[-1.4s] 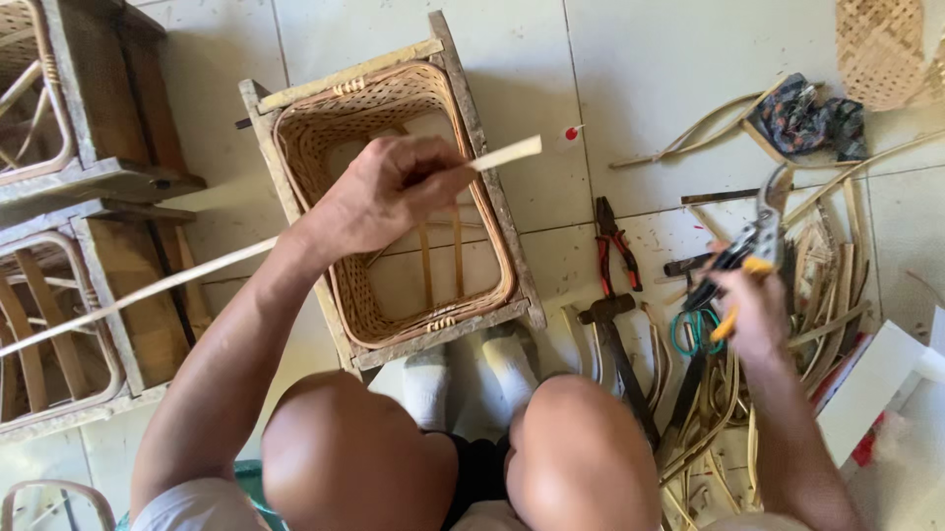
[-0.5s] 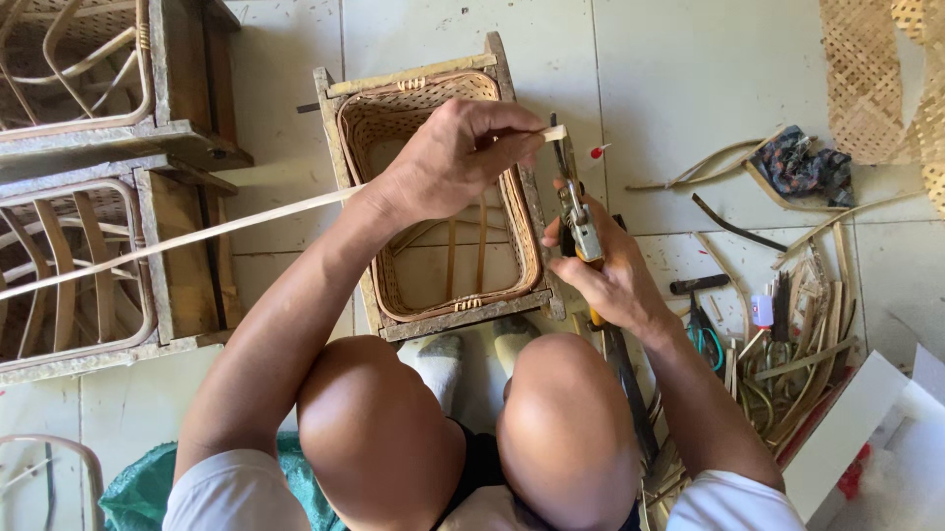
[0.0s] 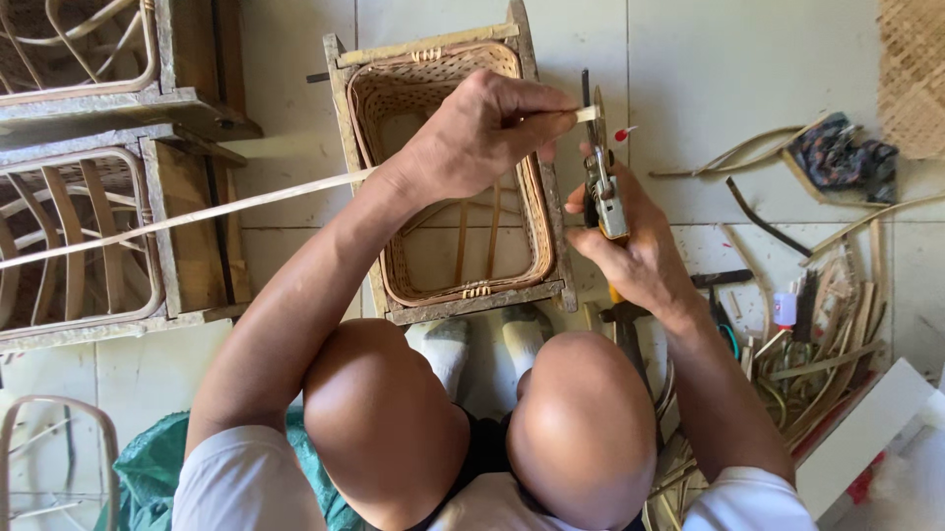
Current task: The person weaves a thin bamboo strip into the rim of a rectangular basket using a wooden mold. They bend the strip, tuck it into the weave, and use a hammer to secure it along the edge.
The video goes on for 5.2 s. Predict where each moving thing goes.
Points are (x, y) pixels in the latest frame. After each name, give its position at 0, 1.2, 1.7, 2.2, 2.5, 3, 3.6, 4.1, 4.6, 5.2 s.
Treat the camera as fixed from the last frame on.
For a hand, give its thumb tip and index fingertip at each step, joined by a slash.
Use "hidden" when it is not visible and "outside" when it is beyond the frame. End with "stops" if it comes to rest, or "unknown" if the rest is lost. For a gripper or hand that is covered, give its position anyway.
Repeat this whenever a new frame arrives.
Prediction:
long thin bamboo strip: (251, 202) (221, 220) (207, 222) (202, 213) (194, 211) (191, 236) (299, 253) (419, 277) (505, 487) outside
pruning shears with yellow and black handles: (605, 195) (596, 228) (582, 241) (590, 242) (622, 248) (728, 369) hidden hidden hidden hidden
left hand: (557, 125)/(575, 115) (563, 150)/(580, 146) (567, 157)/(575, 157) (574, 158)/(581, 164) (563, 142)/(582, 134) (539, 147)/(552, 133) (481, 192)/(526, 126) (127, 214)/(152, 203) outside (204, 248)/(206, 211)
right hand: (575, 231)/(588, 152) (563, 227)/(573, 216) (567, 235)/(571, 241) (575, 236)/(575, 242) (596, 239)/(597, 250) (693, 349)/(763, 352) (670, 217)/(650, 199) (931, 223)/(897, 227) outside (776, 175)/(775, 99)

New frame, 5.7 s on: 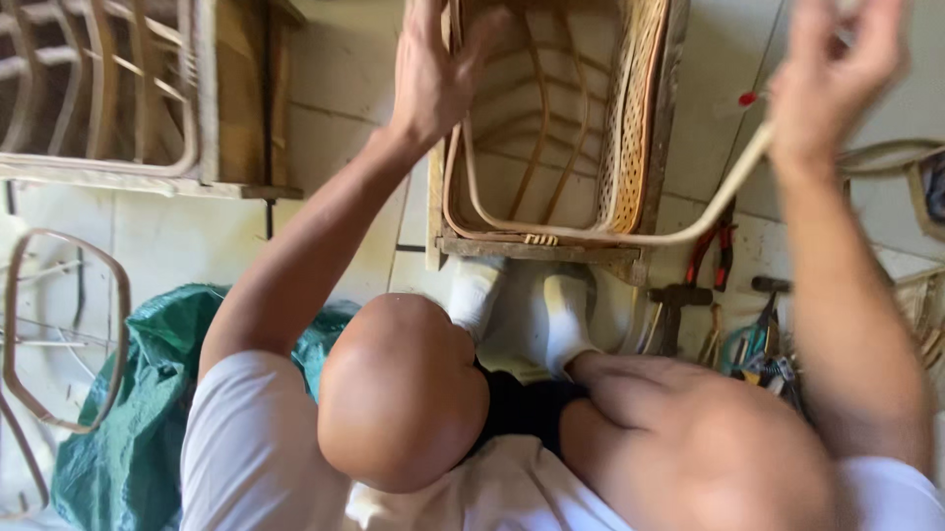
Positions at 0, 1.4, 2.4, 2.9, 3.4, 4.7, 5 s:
long thin bamboo strip: (583, 235) (556, 243) (565, 245) (548, 251) (542, 246) (546, 236) (593, 242)
left hand: (481, 17)/outside (506, 239)/(456, 238) (594, 223)/(602, 218) outside outside unknown
right hand: (821, 6)/outside (627, 101)/(650, 42) (626, 102)/(656, 49) (617, 107)/(659, 52) (627, 114)/(651, 97) (615, 32)/outside (471, 242)/(475, 234)

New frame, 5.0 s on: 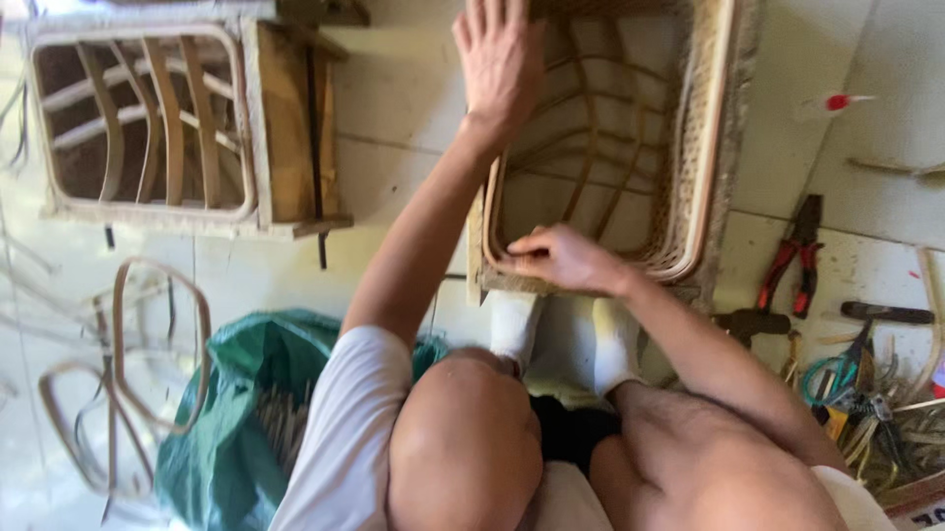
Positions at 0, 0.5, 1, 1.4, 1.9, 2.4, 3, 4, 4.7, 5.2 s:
long thin bamboo strip: (642, 273) (627, 267) (621, 274) (619, 271) (593, 266) (593, 268) (591, 270) (592, 271) (587, 268) (559, 262)
left hand: (537, 22)/outside (521, 38)/outside (506, 47)/outside (497, 47)/outside (515, 44)/outside (518, 35)/outside (520, 13)/outside (494, 2)/outside outside (451, 14)/outside
right hand: (509, 271)/(514, 258) (506, 266)/(509, 253) (493, 284)/(502, 253) (491, 260)/(504, 255) (552, 135)/(557, 141) outside outside outside outside outside

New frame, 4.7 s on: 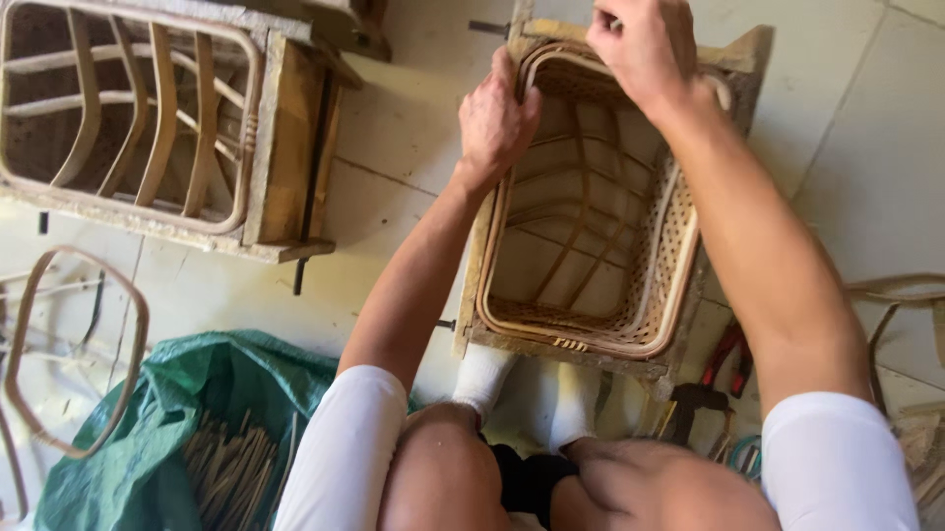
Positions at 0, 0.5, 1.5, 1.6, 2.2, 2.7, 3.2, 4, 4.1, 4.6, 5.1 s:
long thin bamboo strip: (576, 335) (540, 320) (576, 333) (586, 335) stops
knife with dark blade and wooden handle: hidden (786, 520) (871, 479) (881, 474) (710, 49) (707, 27) (720, 42) (718, 41) (715, 39) (701, 34) (720, 29)
left hand: (531, 82)/(509, 58) (481, 80)/(484, 64) (531, 85)/(512, 59) (537, 85)/(516, 54) (540, 94)/(510, 54) (543, 94)/(510, 51) (543, 93)/(512, 54) (541, 94)/(504, 46) (541, 93)/(501, 44) (534, 103)/(509, 49) (533, 121)/(489, 61)
right hand: (601, 18)/(601, 24) (902, 359)/(932, 345) (786, 503)/(799, 501) (837, 456)/(843, 446) (649, 53)/(675, 71) (646, 48)/(663, 62) (651, 55)/(658, 62) (651, 46)/(667, 71) (654, 44)/(667, 73) (634, 38)/(647, 54) (653, 39)/(681, 66)

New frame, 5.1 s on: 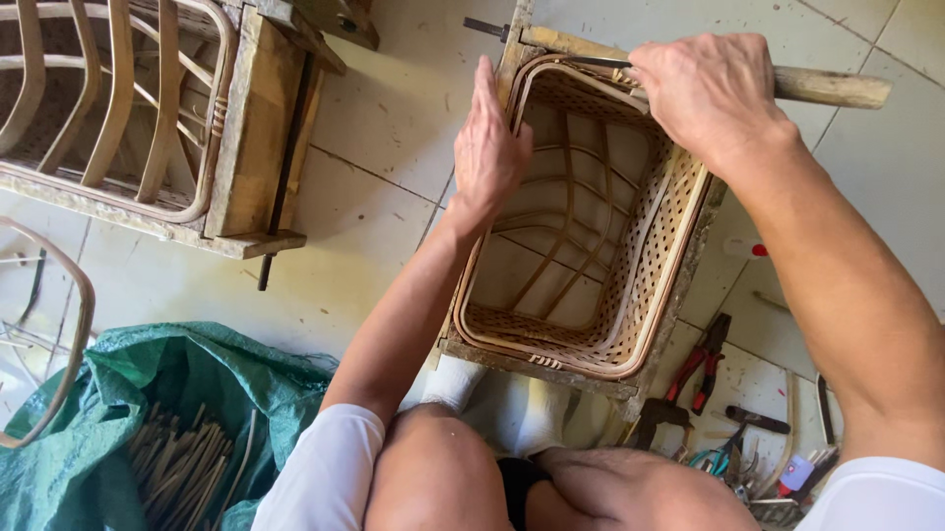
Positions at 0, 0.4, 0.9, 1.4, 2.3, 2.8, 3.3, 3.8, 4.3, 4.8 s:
knife with dark blade and wooden handle: (716, 77) (717, 68) (654, 93) (617, 62) (592, 69) (729, 102) (670, 129) (648, 149) (785, 286) (677, 442)
left hand: (514, 131)/(475, 63) (517, 128)/(482, 69) (513, 127)/(497, 67) (504, 125)/(505, 67) (501, 127)/(504, 71) (506, 109)/(511, 70) (502, 109)/(494, 70) (504, 113)/(495, 69) (507, 119)/(499, 76) (511, 102)/(513, 101)
right hand: (644, 68)/(667, 98) (636, 63)/(638, 81) (617, 85)/(617, 97) (574, 64)/(594, 64) (567, 41)/(576, 53) (687, 80)/(680, 79) (609, 88)/(620, 109) (586, 127)/(586, 128) (793, 245)/(793, 254) (690, 399)/(701, 402)

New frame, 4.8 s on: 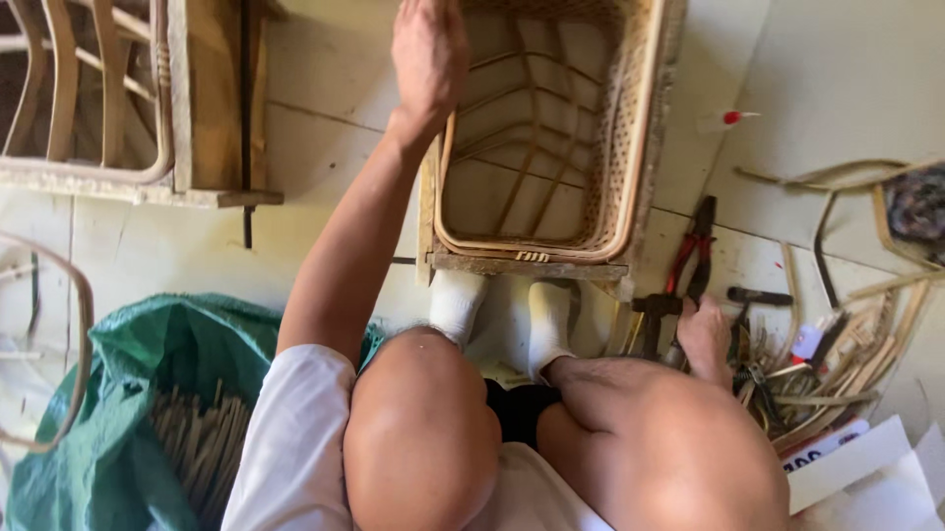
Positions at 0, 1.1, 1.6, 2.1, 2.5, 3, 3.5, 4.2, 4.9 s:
long thin bamboo strip: (534, 246) (526, 242) (525, 243) (527, 258) (551, 256) (556, 256) (525, 258) (557, 244) (542, 245)
left hand: outside (481, 22)/outside (470, 64)/outside (473, 42)/(454, 12) (471, 41)/(464, 33) (463, 32)/outside (458, 38)/outside (453, 20)/outside (455, 31)/outside
right hand: (689, 298)/(701, 300) outside unknown

